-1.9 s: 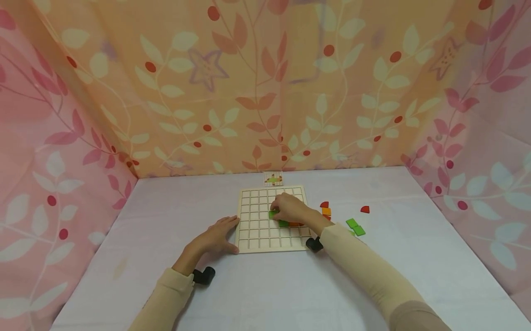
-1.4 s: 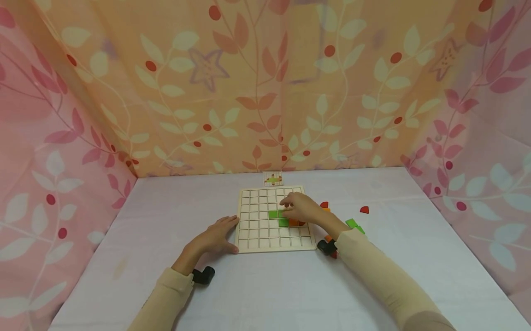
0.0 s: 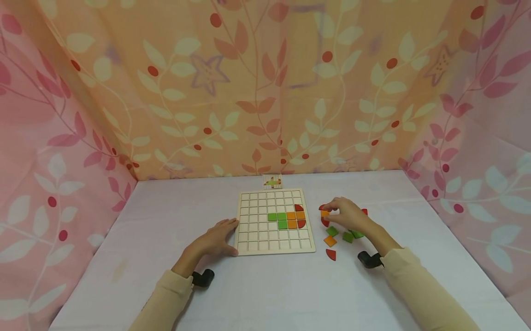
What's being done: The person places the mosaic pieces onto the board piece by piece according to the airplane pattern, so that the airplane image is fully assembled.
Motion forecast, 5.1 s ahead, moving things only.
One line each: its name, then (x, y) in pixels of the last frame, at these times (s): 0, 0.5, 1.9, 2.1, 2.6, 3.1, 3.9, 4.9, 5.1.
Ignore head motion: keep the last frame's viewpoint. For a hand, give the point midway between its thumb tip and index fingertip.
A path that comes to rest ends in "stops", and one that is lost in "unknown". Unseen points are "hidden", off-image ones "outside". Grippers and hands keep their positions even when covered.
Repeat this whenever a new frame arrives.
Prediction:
green square tile: hidden hidden (359, 223) (362, 221) (363, 224) (362, 223) (346, 216) (315, 210) (308, 210)
right hand: (323, 215) (335, 221) (356, 227) (358, 227) (364, 229) (362, 228) (344, 218) (314, 212) (307, 212)

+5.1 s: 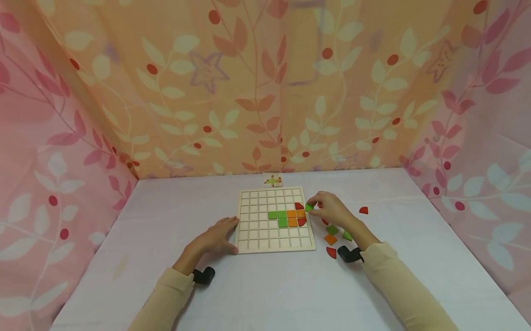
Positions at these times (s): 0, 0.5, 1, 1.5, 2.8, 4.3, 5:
green square tile: (309, 208) (293, 210) (280, 213) (274, 218) (273, 222) stops
right hand: (307, 210) (290, 212) (277, 217) (270, 222) (271, 226) (309, 219) (335, 221)

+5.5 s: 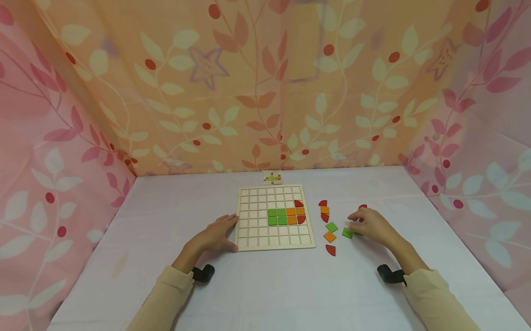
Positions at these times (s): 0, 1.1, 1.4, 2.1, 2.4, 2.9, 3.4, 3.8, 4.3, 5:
green square tile: (358, 232) (358, 229) (358, 229) (359, 229) (357, 227) (339, 216) (314, 206) (297, 203) (280, 205) (266, 207)
right hand: (348, 225) (357, 233) (357, 233) (357, 233) (355, 231) (337, 219) (311, 208) (294, 206) (277, 207) (262, 210)

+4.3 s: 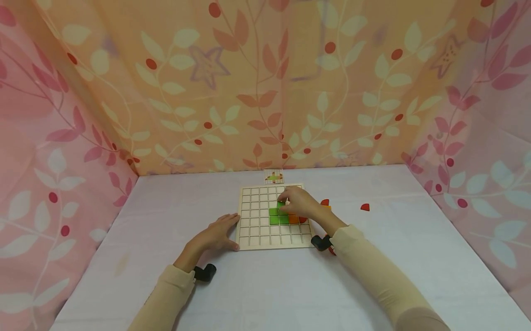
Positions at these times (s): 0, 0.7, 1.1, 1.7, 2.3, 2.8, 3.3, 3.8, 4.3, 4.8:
green square tile: (281, 204) (267, 207) (265, 210) stops
right hand: (278, 207) (263, 209) (261, 214) (261, 215) (269, 211) (288, 212) (311, 216) (332, 223) (347, 233) (348, 236)

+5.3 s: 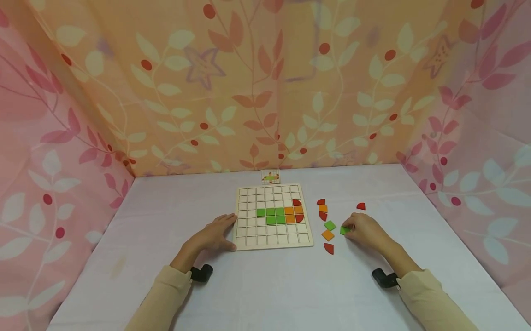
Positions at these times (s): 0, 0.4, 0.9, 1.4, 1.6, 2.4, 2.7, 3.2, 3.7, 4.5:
green square tile: (344, 231) (345, 231) (344, 231) (345, 231) (344, 228) (313, 212) (301, 210) (284, 210) (271, 214) (261, 220)
right hand: (344, 235) (344, 234) (344, 234) (344, 234) (343, 231) (312, 215) (300, 212) (283, 212) (268, 217) (260, 224)

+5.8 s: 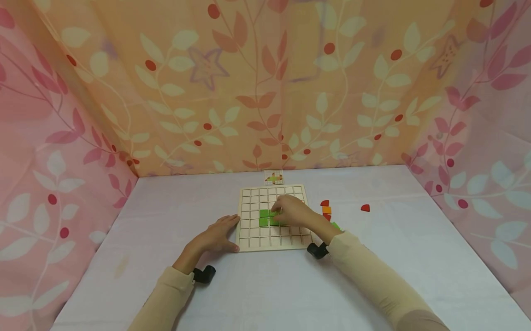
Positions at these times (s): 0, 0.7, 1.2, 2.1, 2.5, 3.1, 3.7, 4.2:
right hand: (271, 218) (291, 215) (264, 223) (261, 226) (268, 221) (305, 217) (330, 224) (333, 230)

